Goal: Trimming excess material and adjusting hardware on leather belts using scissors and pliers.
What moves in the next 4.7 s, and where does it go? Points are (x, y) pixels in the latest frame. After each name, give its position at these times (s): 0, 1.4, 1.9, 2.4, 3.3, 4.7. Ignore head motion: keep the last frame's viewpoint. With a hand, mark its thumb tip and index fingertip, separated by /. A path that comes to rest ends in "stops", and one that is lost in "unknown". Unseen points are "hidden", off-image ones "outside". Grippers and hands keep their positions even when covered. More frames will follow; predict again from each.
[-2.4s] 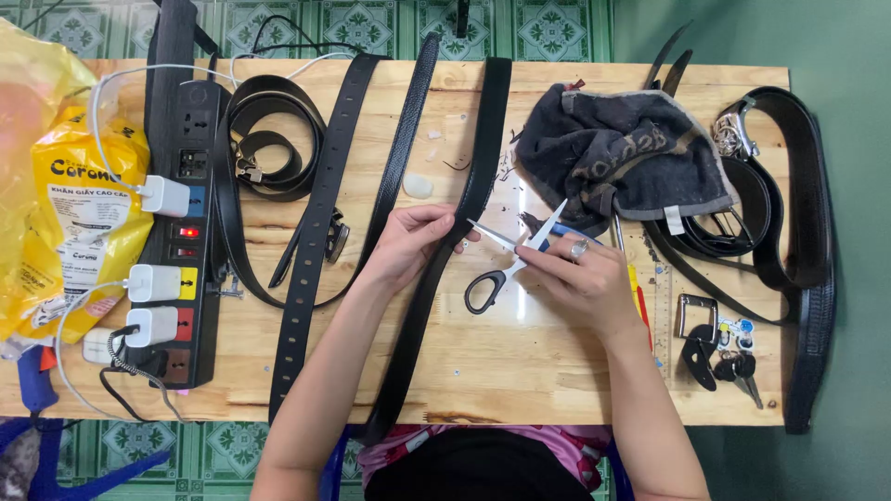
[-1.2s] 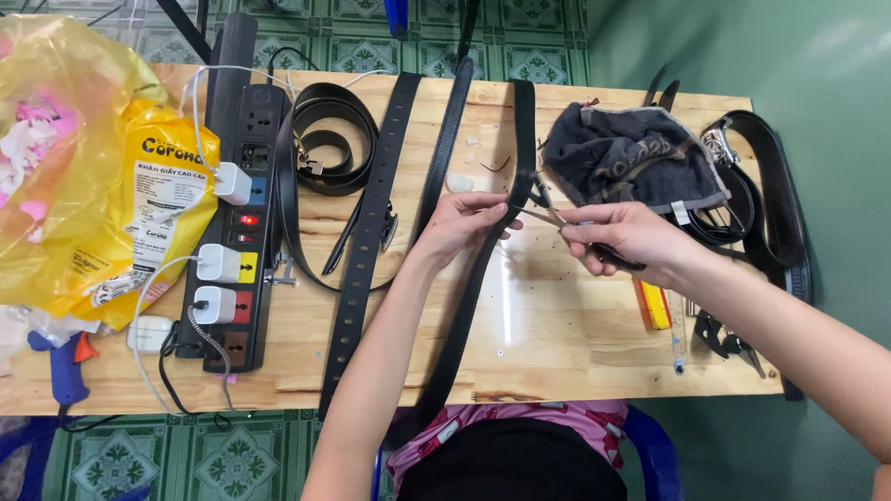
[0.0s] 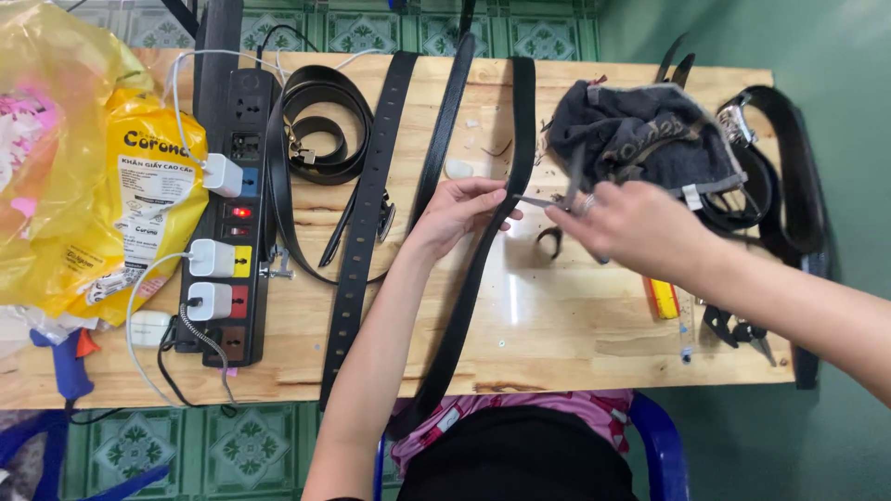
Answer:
plain black leather belt strap: (497, 225) (496, 228) (496, 227) (507, 227) (502, 217) (537, 208)
black-handled scissors: (571, 209) (573, 217) (558, 231) (575, 240) (565, 260) (550, 256)
left hand: (506, 193)/(511, 184) (508, 199)/(513, 186) (509, 198)/(514, 188) (518, 204)/(524, 191) (504, 196)/(500, 169) (533, 214)/(529, 200)
right hand: (585, 218)/(570, 215) (571, 222)/(569, 220) (558, 230)/(550, 247) (582, 233)/(571, 236) (569, 264)/(568, 286) (545, 214)/(548, 196)

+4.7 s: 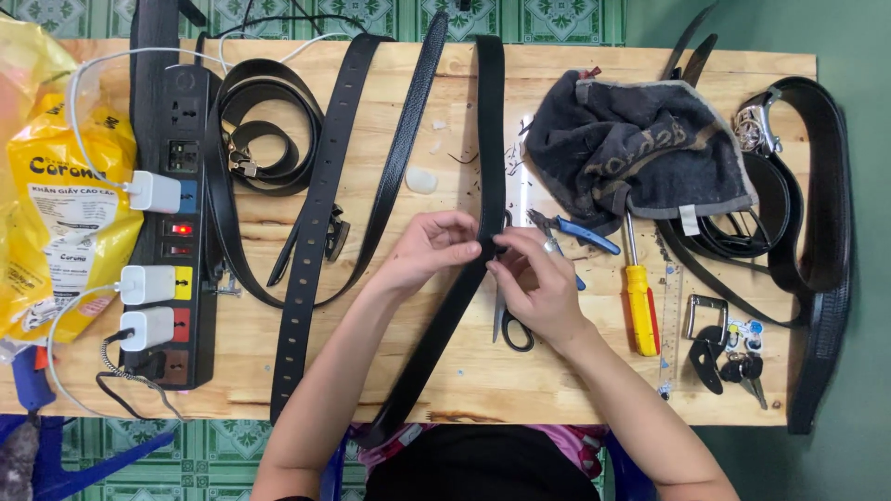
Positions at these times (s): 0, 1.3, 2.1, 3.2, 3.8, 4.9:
plain black leather belt strap: (487, 248) (506, 253) (505, 251) (496, 247) stops
left hand: (486, 251)/(485, 233) (502, 255)/(503, 251) (488, 246)/(494, 240) (480, 242)/(482, 251) (478, 233)/(477, 237) (481, 240)/(482, 247)

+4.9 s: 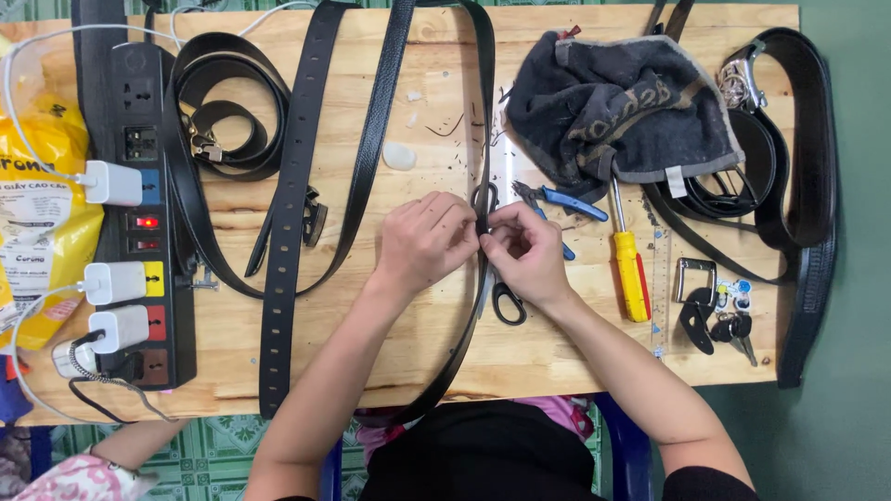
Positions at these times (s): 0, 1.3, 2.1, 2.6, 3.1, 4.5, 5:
plain black leather belt strap: (483, 220) (474, 203) (433, 259) stops
white earbud case: (74, 358) (74, 358) (74, 358) (55, 363) outside (443, 443) (440, 448)
left hand: (466, 215)/(468, 221) (466, 240)/(456, 224) outside (78, 365)/(36, 362) outside (470, 483)/(427, 479) (461, 462)/(429, 477)
right hand: (482, 234)/(486, 223) (489, 232)/(489, 221) (655, 393)/(649, 342) unknown

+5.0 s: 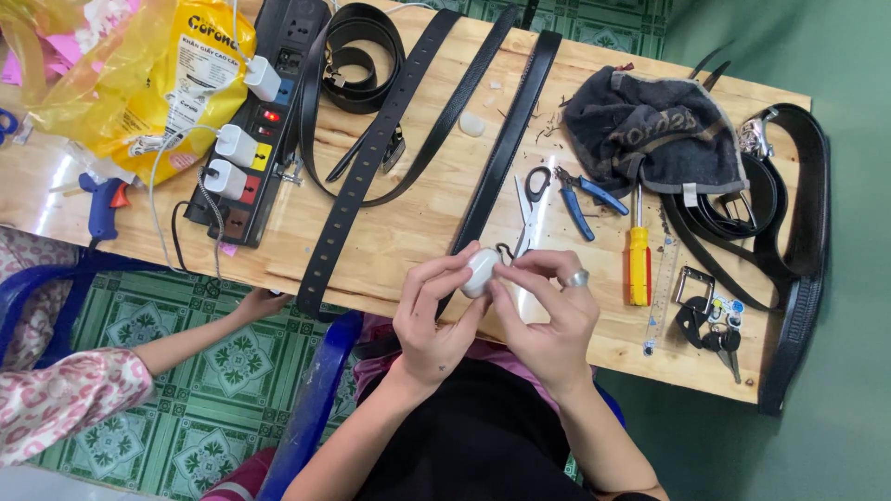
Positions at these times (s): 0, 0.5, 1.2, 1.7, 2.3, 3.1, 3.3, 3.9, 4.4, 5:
plain black leather belt strap: (487, 192) (487, 192) (487, 192) (487, 192) (516, 166) (523, 159) (525, 156) (524, 161) (521, 162) (531, 155)
black-handled scissors: (529, 223) (529, 223) (529, 223) (538, 218) (587, 209) (587, 162) (593, 145) (588, 154) (551, 173) (594, 153)
white earbud case: (480, 271) (181, 227) (160, 209) stops
left hand: (495, 280)/(476, 268) (195, 231)/(138, 221) (142, 217)/(118, 213) (430, 216)/(426, 196) (531, 154)/(530, 141) (537, 152)/(537, 138) (547, 167)/(537, 138) (550, 180)/(532, 145) (544, 173)/(523, 141) (539, 155)/(535, 149)
right hand: (492, 276)/(495, 266) (536, 263)/(534, 263) (592, 233)/(587, 233) (520, 230)/(541, 238) (579, 220)/(594, 203) (579, 190)/(608, 144) (573, 181)/(612, 134) (571, 173)/(613, 145) (553, 185)/(570, 155) (580, 152)/(592, 160)

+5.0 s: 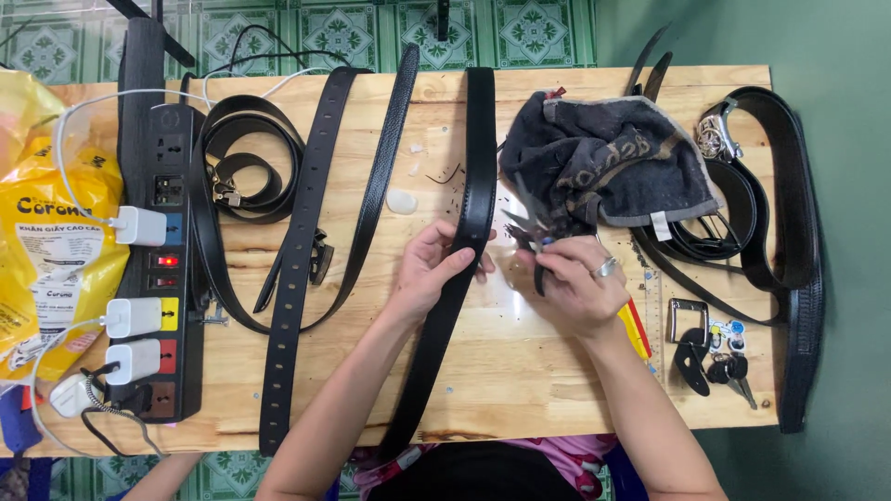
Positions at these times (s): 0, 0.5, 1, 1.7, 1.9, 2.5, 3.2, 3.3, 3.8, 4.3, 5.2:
plain black leather belt strap: (466, 253) (464, 257) (451, 258) (453, 256) (456, 254) (472, 258) (466, 264) (464, 262) (469, 259) (483, 261) (483, 264)
black-handled scissors: (536, 245) (523, 241) (518, 248) (540, 232) (547, 227) (521, 244) (501, 247) (504, 248) (573, 243) (559, 269) (555, 275)
left hand: (475, 249)/(469, 240) (470, 252)/(472, 245) (459, 240)/(465, 232) (466, 255)/(463, 234) (466, 249)/(468, 232) (487, 269)/(476, 229) (482, 270)/(458, 261) (479, 262)/(455, 249) (476, 256)/(479, 230) (487, 271)/(490, 246) (499, 275)/(488, 243)
right hand: (520, 247)/(535, 258) (503, 257)/(524, 252) (495, 276)/(521, 261) (551, 263)/(554, 232) (574, 244)/(558, 229) (543, 284)/(553, 247) (478, 297)/(494, 288) (471, 299)/(486, 292) (515, 266)/(529, 264) (484, 275)/(520, 259) (491, 272)/(502, 258)

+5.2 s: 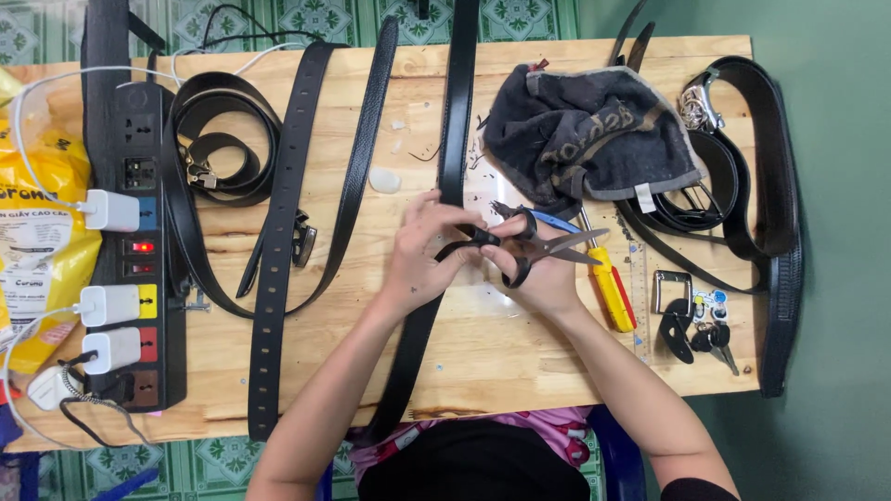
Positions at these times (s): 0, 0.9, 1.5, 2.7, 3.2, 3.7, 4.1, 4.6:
plain black leather belt strap: (471, 239) (452, 229) (458, 242) (458, 251) (462, 254) (464, 250) (466, 247) (442, 212)
black-handled scissors: (543, 248) (580, 276) (563, 289) (566, 302) (568, 302) (558, 304) (559, 311) (517, 309)
left hand: (487, 248)/(474, 216) (468, 234)/(462, 222) (475, 247)/(476, 234) (475, 258)/(482, 248) (479, 265)/(488, 251) (481, 259)/(483, 247) (483, 259)/(479, 238) (443, 213)/(443, 181)
right hand: (479, 247)/(490, 232) (596, 287)/(622, 288) (587, 302)/(613, 304) (594, 325)/(614, 318) (591, 322)/(609, 317) (584, 325)/(602, 330) (566, 332)/(585, 335) (526, 340)/(552, 329)

